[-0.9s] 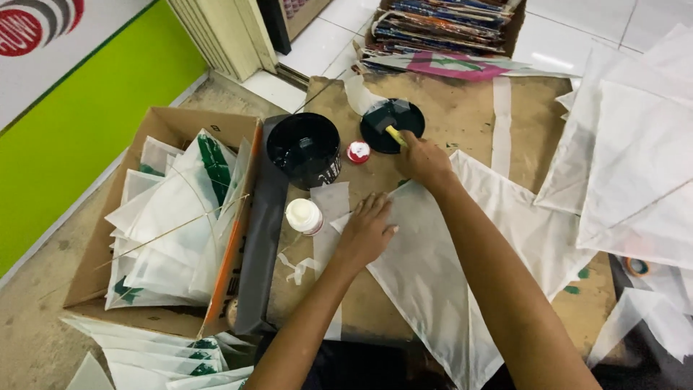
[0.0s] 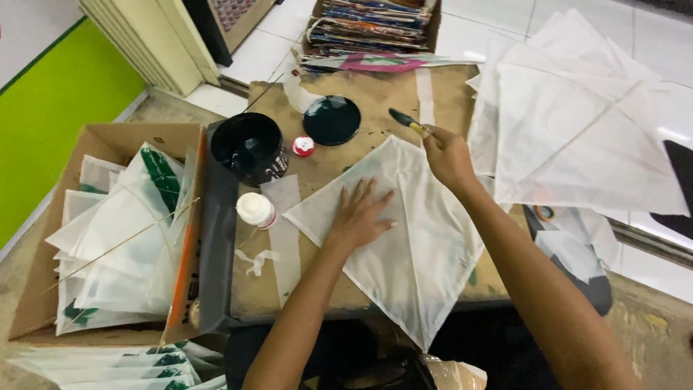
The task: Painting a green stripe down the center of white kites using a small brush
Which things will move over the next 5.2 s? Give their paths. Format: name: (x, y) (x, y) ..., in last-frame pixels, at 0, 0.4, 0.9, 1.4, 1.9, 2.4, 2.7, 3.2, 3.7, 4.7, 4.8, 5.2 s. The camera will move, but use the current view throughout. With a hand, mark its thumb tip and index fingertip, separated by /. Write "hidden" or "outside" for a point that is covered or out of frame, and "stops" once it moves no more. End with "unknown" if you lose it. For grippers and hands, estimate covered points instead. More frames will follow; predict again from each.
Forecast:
small paintbrush with yellow handle: (412, 125) (411, 150) (403, 151) (400, 148) (403, 156) (400, 158) (402, 167) (404, 180) (405, 202) (430, 179) (427, 179) (418, 181)
white diamond kite: (398, 227) (404, 235) (403, 235) (403, 234) (406, 236) (407, 236) (406, 237) (405, 237) (404, 239) (413, 234) stops
left hand: (395, 221)/(393, 192) (400, 221)/(396, 196) (405, 230)/(383, 191) (406, 232)/(382, 189) (405, 233)/(380, 189) (405, 221)/(378, 184) (403, 223)/(379, 181) (404, 228)/(375, 186) (391, 221)/(370, 180) (397, 212)/(378, 189) (400, 212)/(383, 190) (394, 214)/(373, 188)
right hand: (424, 136)/(421, 128) (419, 163)/(415, 153) (409, 165)/(404, 154) (403, 164)/(401, 150) (412, 171)/(407, 160) (404, 174)/(404, 168) (405, 184)/(408, 182) (406, 201)/(408, 201) (405, 224)/(405, 216) (439, 193)/(433, 183) (434, 194)/(427, 181) (421, 197)/(415, 184)

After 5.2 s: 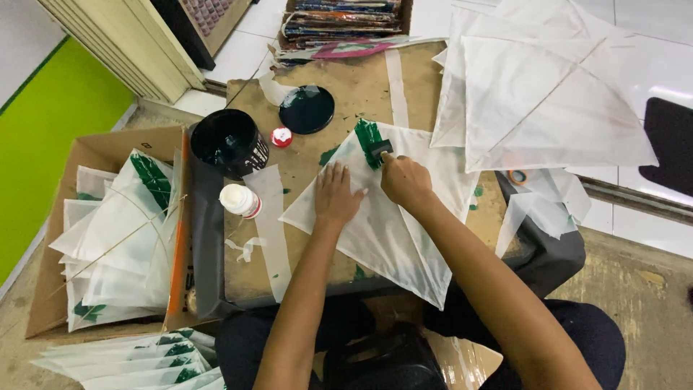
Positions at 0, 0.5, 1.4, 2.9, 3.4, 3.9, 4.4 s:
small paintbrush with yellow handle: (384, 155) (383, 160) (394, 192) (420, 259) (420, 265) (421, 268) (434, 307)
left hand: (367, 189)/(347, 167) (370, 195)/(347, 168) (365, 192)/(347, 169) (364, 190)/(347, 168) (375, 213)/(372, 190) (392, 251)/(385, 228) (392, 250)/(385, 228)
right hand: (388, 170)/(383, 159) (389, 178)/(383, 164) (404, 213)/(397, 200) (429, 289)/(422, 271) (430, 294)/(421, 273) (428, 298)/(421, 276) (444, 346)/(436, 318)

